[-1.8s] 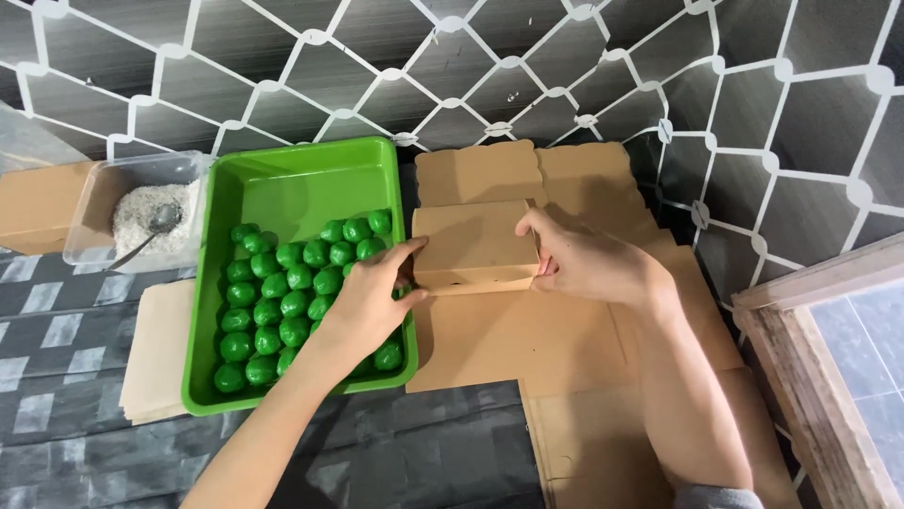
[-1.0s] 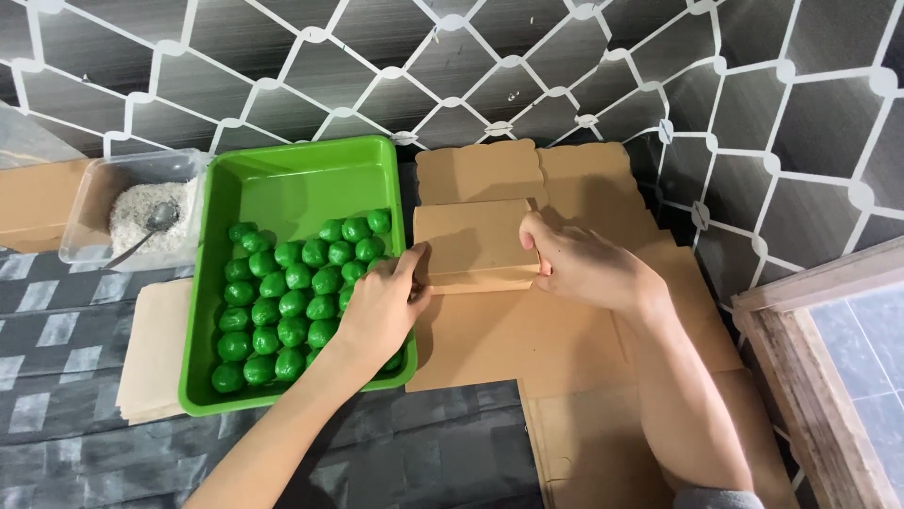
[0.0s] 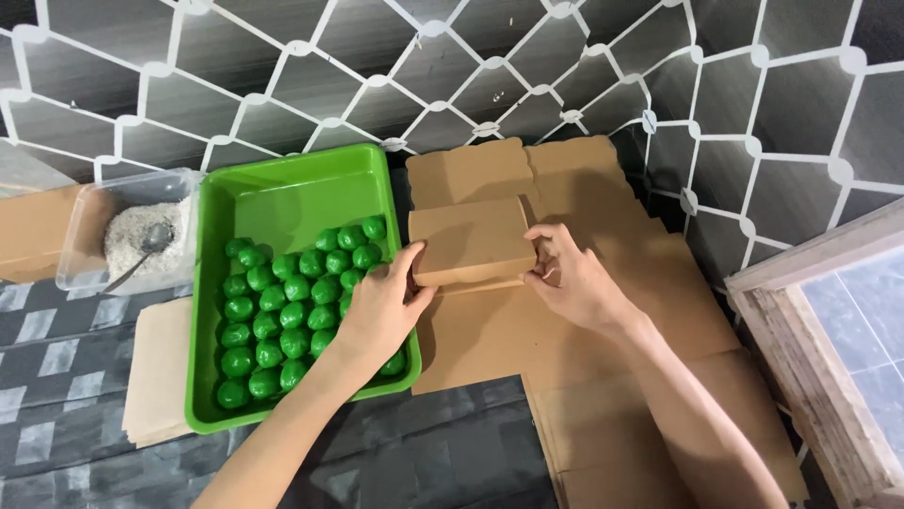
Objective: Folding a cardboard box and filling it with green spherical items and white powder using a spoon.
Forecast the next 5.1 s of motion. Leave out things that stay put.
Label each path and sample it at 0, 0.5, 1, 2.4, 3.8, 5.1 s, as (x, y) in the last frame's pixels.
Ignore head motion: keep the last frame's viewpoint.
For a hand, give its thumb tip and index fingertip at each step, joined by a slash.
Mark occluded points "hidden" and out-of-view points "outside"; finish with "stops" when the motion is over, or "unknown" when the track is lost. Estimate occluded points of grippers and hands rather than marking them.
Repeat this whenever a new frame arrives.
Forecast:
folded brown cardboard box: (472, 243) (471, 242) (471, 241) (470, 240) (472, 243) (473, 223)
left hand: (428, 289)/(419, 247) (429, 288)/(426, 249) (424, 291)/(419, 246) (433, 274)/(421, 258) (475, 236)/(442, 203) (399, 173)/(352, 187)
right hand: (532, 282)/(529, 236) (533, 280)/(531, 244) (526, 277)/(519, 249) (520, 268)/(515, 255) (487, 217)/(496, 191) (528, 179)/(543, 164)

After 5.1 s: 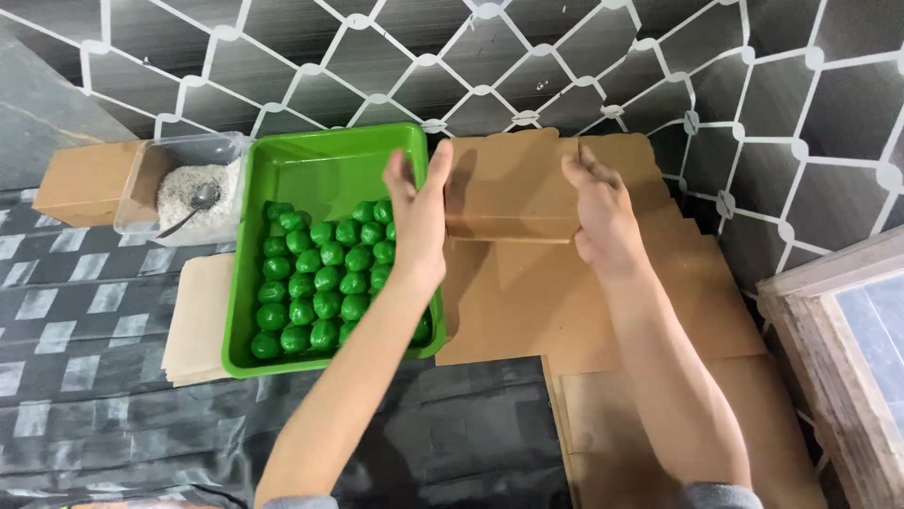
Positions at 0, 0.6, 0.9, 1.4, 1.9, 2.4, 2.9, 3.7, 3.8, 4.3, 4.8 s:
folded brown cardboard box: (510, 201) (413, 179) (181, 159) (38, 170) (63, 162) (62, 153) (136, 157) stops
left hand: (448, 139)/(397, 157) (430, 192)/(406, 211) (188, 165)/(199, 171) (1, 176)/(21, 175) (38, 178)/(67, 196) (12, 160)/(39, 214) (29, 196)/(32, 201) (458, 325)/(461, 309) (455, 325)/(456, 312) (444, 342)/(458, 326) (492, 362)/(468, 321)
right hand: (569, 160)/(584, 149) (475, 157)/(496, 139) (532, 178)/(533, 145) (619, 233)/(619, 207) (605, 237)/(596, 227) (601, 241)/(590, 232) (600, 246)/(592, 236) (582, 258)/(581, 238) (577, 261)/(579, 234) (588, 257)/(596, 228) (601, 252)/(595, 232)

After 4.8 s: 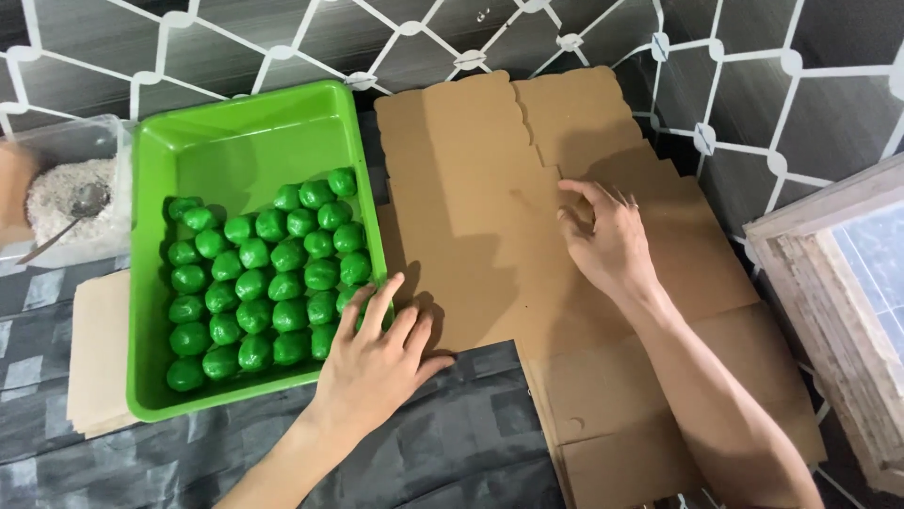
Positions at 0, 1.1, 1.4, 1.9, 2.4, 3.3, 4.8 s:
flat scalloped cardboard box blank: (472, 221) (512, 221) (505, 213) (494, 222) (485, 226) (481, 225) (486, 210)
left hand: (455, 357)/(422, 315) (469, 375)/(447, 312) (446, 358)/(449, 333) (421, 358)/(430, 318) (358, 342)/(416, 302) (365, 341)/(412, 297) (562, 335)/(548, 262)
right hand: (568, 213)/(560, 189) (619, 184)/(613, 154) (615, 192)/(607, 151) (597, 197)/(592, 155) (593, 199)/(587, 162) (587, 204)/(582, 165) (582, 200)/(579, 159)

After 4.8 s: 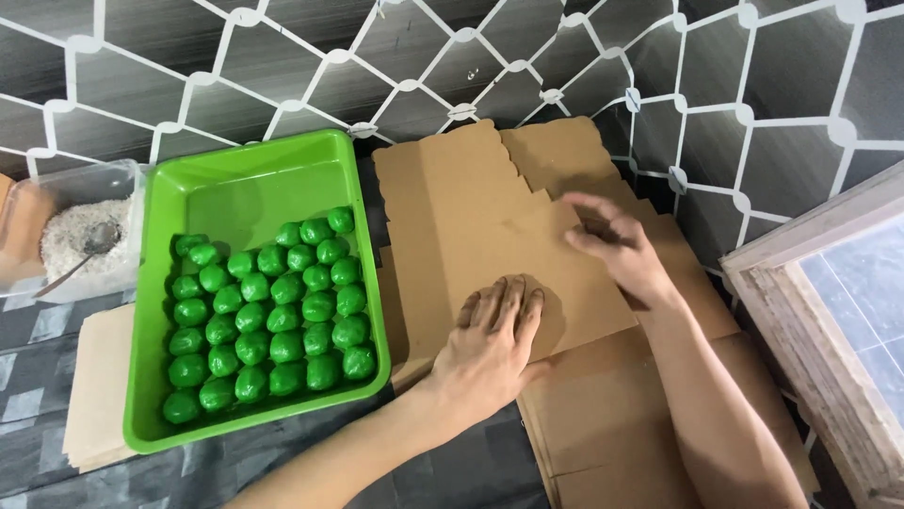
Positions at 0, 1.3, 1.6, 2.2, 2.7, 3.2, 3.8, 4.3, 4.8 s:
flat scalloped cardboard box blank: (477, 247) (517, 179) (512, 218) (486, 247) (479, 246) (479, 246) (478, 250) (483, 240) (507, 128)
left hand: (552, 366)/(536, 295) (333, 190)/(255, 155) (416, 249)/(415, 209) (504, 410)/(535, 327) (503, 373)/(517, 319) (521, 371)/(518, 319) (475, 372)/(514, 319) (512, 347)/(522, 278) (412, 158)/(400, 110)
right hand: (566, 237)/(563, 200) (596, 229)/(601, 217) (597, 213)/(609, 183) (575, 223)/(583, 165) (570, 248)/(564, 205) (570, 247)/(561, 215) (579, 293)/(567, 229) (574, 260)/(584, 196) (658, 188)/(673, 108)

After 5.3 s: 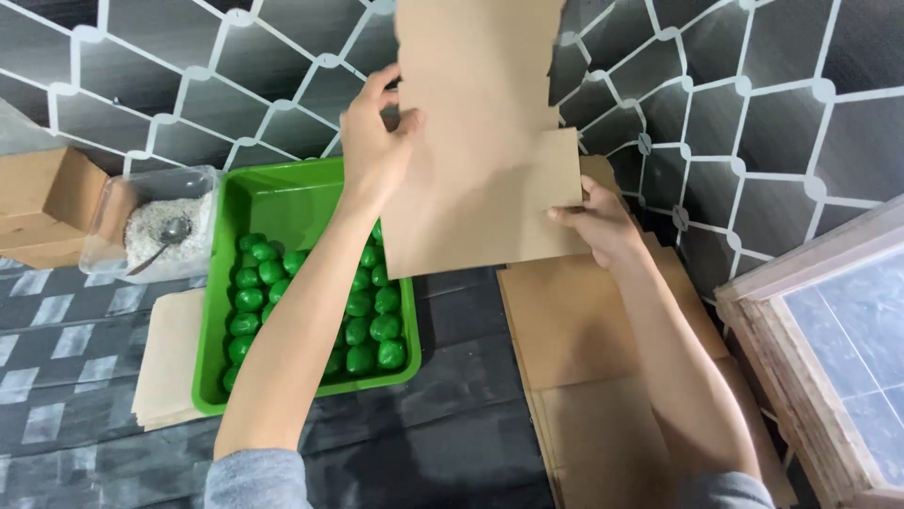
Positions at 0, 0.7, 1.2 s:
flat scalloped cardboard box blank: (477, 134) (466, 179) (480, 189)
left hand: (413, 110)/(408, 70) (523, 304)/(522, 249) (522, 287)/(527, 255)
right hand: (548, 212)/(554, 184) (544, 247)/(571, 206) (583, 262)/(582, 222)

